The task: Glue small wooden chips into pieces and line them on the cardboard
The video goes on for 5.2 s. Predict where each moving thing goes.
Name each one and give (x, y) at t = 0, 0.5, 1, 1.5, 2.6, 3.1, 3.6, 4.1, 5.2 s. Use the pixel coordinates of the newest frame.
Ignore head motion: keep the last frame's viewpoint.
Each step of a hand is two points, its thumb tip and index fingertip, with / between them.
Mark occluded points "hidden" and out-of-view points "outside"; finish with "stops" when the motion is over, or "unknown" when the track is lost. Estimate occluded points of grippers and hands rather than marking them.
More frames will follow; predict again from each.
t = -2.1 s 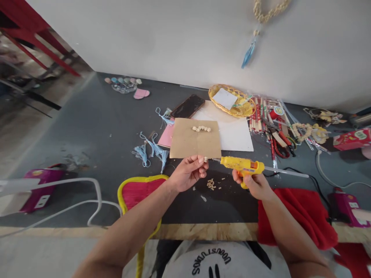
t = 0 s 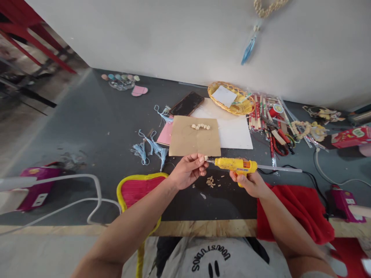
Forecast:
yellow hot glue gun: (238, 166) (247, 152) (247, 140) stops
small cluster of glued wooden chips: (206, 158) (206, 156) (206, 157) (206, 157) (208, 162) (208, 161) (209, 163) (210, 166) (211, 166)
left hand: (206, 159)/(205, 161) (205, 159)/(204, 161) (205, 158)/(205, 160) (205, 159)/(205, 161) (207, 163)/(208, 164) (208, 162)/(208, 164) (208, 163)/(208, 165) (209, 165)/(208, 169) (210, 166)/(210, 167)
right hand: (239, 175)/(235, 181) (248, 157)/(241, 156) (256, 147)/(257, 143) (214, 178)/(209, 179) (213, 163)/(212, 165) (211, 166)/(212, 165) (214, 165)/(213, 167) (211, 173)/(207, 163) (212, 169)/(210, 165)

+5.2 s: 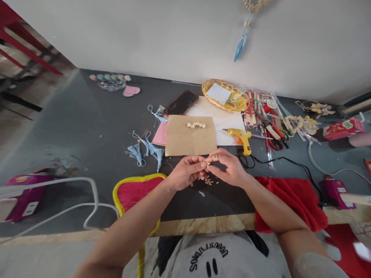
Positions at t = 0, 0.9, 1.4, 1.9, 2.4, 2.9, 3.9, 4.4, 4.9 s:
yellow hot glue gun: (242, 137) (242, 136) (251, 135) (233, 154) (231, 154) (231, 154) (235, 135) stops
small cluster of glued wooden chips: (208, 164) (205, 159) (204, 159) (199, 153) (200, 153) (200, 154) (199, 152) stops
left hand: (207, 163)/(207, 165) (204, 160)/(205, 162) (203, 159)/(204, 161) (199, 154)/(197, 157) (199, 155)/(197, 159) (200, 155)/(197, 159) (199, 154)/(197, 157) stops
right hand: (209, 167)/(206, 162) (241, 144)/(246, 143) (248, 146)/(248, 141) (236, 163)/(228, 167) (233, 163)/(229, 168) (232, 164)/(229, 168) (241, 135)/(237, 138) (210, 173)/(206, 174) (200, 174)/(201, 175)

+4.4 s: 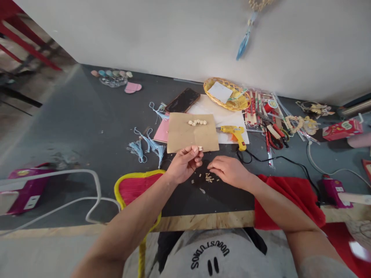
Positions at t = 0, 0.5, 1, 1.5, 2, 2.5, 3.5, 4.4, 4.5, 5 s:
small cluster of glued wooden chips: (201, 148) (199, 148) (209, 158) (209, 160) (210, 161) (210, 161) (213, 161) (214, 159) (212, 159) (210, 161)
left hand: (200, 150)/(200, 152) (199, 149)/(199, 151) (208, 158)/(208, 161) (208, 159)/(208, 162) (209, 160)/(209, 163) (209, 161)/(209, 163) (211, 162)/(212, 164) (211, 164)/(212, 156) (211, 165)/(212, 155) (210, 161)/(210, 160)
right hand: (210, 170)/(207, 171) (200, 171)/(201, 172) (212, 160)/(212, 162) (211, 161)/(213, 163) (214, 162)/(214, 165) (214, 163)/(214, 161) (214, 164)/(211, 160) (216, 161)/(213, 159) (215, 161)/(212, 160) (213, 165)/(213, 156)

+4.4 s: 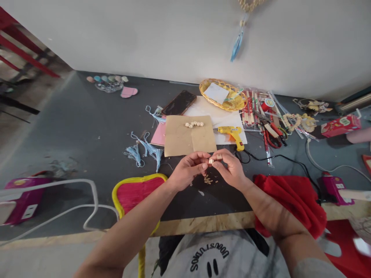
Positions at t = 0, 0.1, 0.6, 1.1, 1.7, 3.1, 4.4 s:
left hand: (209, 166)/(209, 158) (209, 167)/(209, 157) (208, 164)/(207, 162) (209, 164)/(207, 168) stops
right hand: (213, 163)/(210, 161) (212, 163)/(210, 162) (210, 168)/(210, 157) (210, 167)/(206, 163) (209, 169)/(206, 164) stops

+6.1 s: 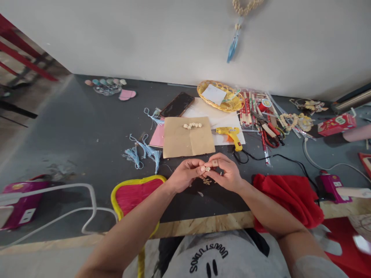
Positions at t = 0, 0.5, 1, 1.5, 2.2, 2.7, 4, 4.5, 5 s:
left hand: (208, 169)/(206, 173) (207, 169)/(208, 170) (207, 167)/(206, 164) (210, 170)/(208, 167) (205, 167)/(207, 168) (208, 169)/(208, 172) stops
right hand: (207, 172)/(205, 167) (207, 171)/(206, 167) (212, 166)/(210, 163) (212, 165)/(212, 168) (216, 161)/(219, 169) (208, 172)/(206, 166) stops

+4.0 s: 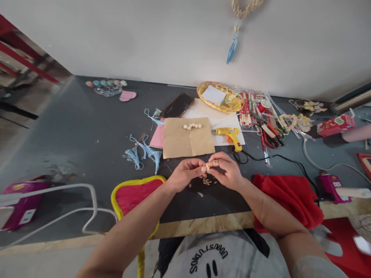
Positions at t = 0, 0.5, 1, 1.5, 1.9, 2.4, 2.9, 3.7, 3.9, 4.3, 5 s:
small cluster of glued wooden chips: (208, 168) (208, 167) (208, 168) (207, 166) (207, 166) (207, 168) (207, 166) (229, 145) (217, 155) (207, 165) (208, 166)
left hand: (208, 168)/(206, 172) (208, 168)/(207, 172) (208, 167)/(206, 172) (207, 167)/(207, 172) (207, 168)/(208, 169) (207, 167)/(206, 172) (207, 168)/(205, 169) (201, 158)/(203, 155) (203, 161)/(206, 159) (206, 165)/(208, 166) (208, 170)/(208, 170)
right hand: (209, 170)/(206, 167) (207, 171)/(208, 167) (208, 170)/(206, 168) (207, 170)/(206, 165) (209, 168)/(206, 165) (210, 169)/(205, 166) (208, 170)/(207, 168) (228, 149)/(229, 147) (218, 157)/(219, 154) (211, 165)/(206, 163) (210, 167)/(207, 168)

